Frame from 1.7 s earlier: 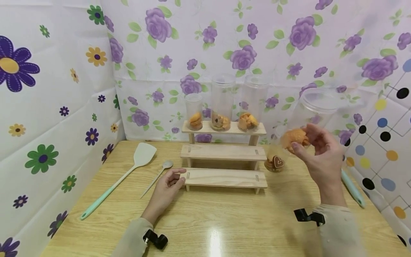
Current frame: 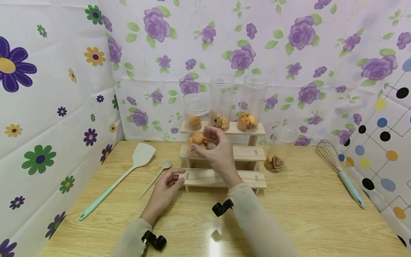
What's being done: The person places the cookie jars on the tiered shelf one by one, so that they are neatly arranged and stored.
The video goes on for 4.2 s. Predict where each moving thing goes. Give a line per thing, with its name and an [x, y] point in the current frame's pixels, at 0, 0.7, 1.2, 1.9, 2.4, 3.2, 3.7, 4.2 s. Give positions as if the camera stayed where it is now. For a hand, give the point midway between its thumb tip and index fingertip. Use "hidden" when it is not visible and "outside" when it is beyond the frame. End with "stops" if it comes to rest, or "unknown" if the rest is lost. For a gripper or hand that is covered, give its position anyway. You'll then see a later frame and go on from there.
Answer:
clear jar with orange cookies: [198, 126] [191, 129] stops
right hand: [196, 137] [189, 137] [189, 138] [197, 136] [224, 130] [294, 124] [290, 135] [281, 146]

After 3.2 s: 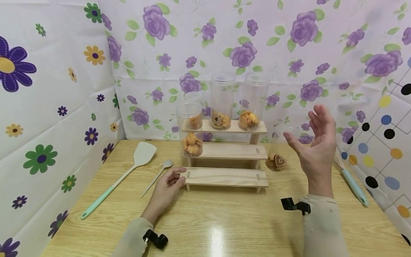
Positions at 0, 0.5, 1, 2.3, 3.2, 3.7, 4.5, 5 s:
clear jar with heart-shaped cookies: [281, 148] [281, 148] [281, 149] [284, 147] [299, 133] [298, 122] [258, 125] [234, 128]
right hand: [296, 121] [292, 133] [282, 145] [277, 148] [289, 136] [286, 129] [250, 133] [230, 133]

